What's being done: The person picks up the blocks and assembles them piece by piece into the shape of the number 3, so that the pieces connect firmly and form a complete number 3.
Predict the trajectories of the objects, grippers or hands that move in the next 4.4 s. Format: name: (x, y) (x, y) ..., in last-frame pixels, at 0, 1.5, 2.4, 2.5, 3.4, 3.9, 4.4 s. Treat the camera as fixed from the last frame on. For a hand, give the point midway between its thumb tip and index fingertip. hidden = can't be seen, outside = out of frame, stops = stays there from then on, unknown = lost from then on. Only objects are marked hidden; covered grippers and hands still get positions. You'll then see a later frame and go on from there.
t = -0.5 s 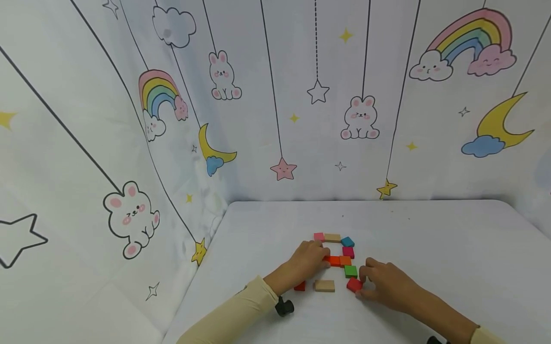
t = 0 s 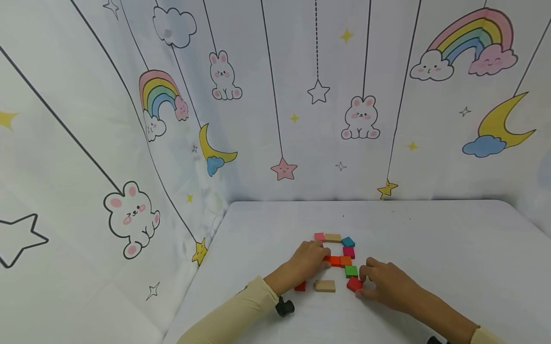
plain wooden rectangular block: (325, 286) (325, 286) (325, 285) (325, 285) (333, 287) stops
right hand: (362, 295) (332, 290) (335, 292) (335, 292) (343, 296) stops

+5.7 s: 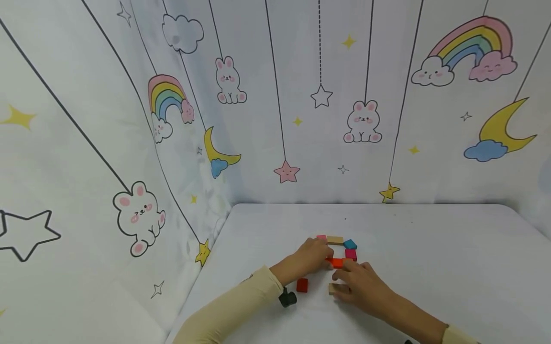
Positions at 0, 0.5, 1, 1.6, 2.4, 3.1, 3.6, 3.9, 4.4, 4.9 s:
red square block: (302, 285) (302, 285) (302, 285) (302, 283) (307, 285) (312, 287) (316, 288) (319, 288) stops
right hand: (337, 294) (324, 296) (308, 293) (309, 292) (315, 294) (319, 295) (321, 295) (325, 296) stops

